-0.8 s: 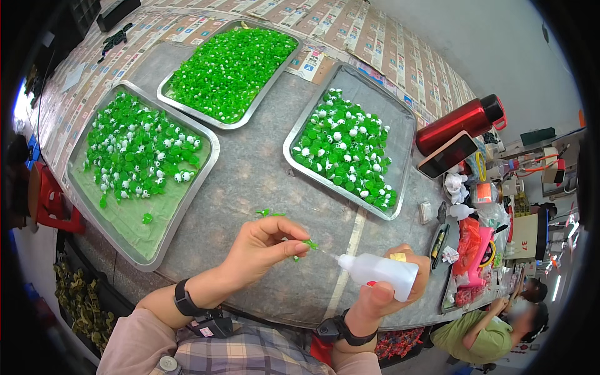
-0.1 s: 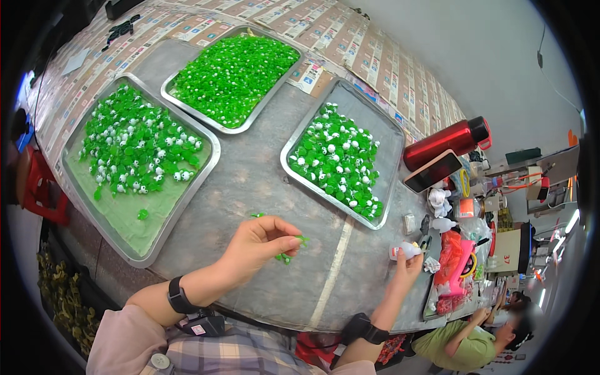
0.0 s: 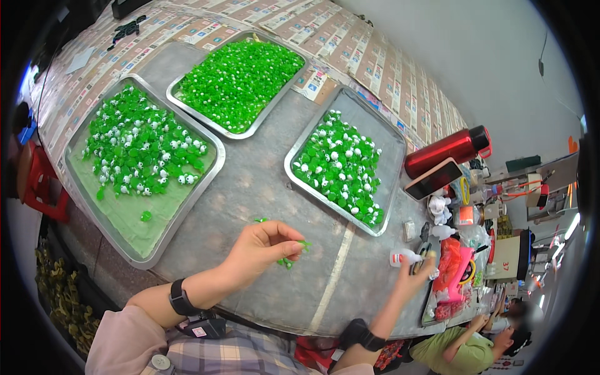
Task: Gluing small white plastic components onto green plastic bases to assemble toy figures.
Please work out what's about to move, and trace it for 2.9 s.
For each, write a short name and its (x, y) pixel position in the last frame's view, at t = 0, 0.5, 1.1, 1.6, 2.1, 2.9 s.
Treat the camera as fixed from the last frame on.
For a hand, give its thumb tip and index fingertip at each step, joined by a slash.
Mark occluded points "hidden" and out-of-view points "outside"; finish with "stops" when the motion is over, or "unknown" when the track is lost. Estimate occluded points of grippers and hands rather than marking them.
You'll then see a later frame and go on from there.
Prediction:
small green plastic base: (305, 245) (313, 234) (330, 241) (320, 223) (313, 222) (303, 241)
small white plastic toy head: hidden hidden hidden (351, 244) (341, 246) (317, 248)
left hand: (298, 245)/(300, 241) (306, 236)/(310, 233) (318, 235)/(321, 233) (313, 231)/(315, 226) (305, 229)/(311, 225) (296, 241)/(297, 237)
right hand: (413, 259)/(429, 255) (385, 186)/(385, 176) (356, 237)/(357, 225) (354, 246)/(355, 235) (345, 249)/(345, 236) (316, 254)/(323, 241)

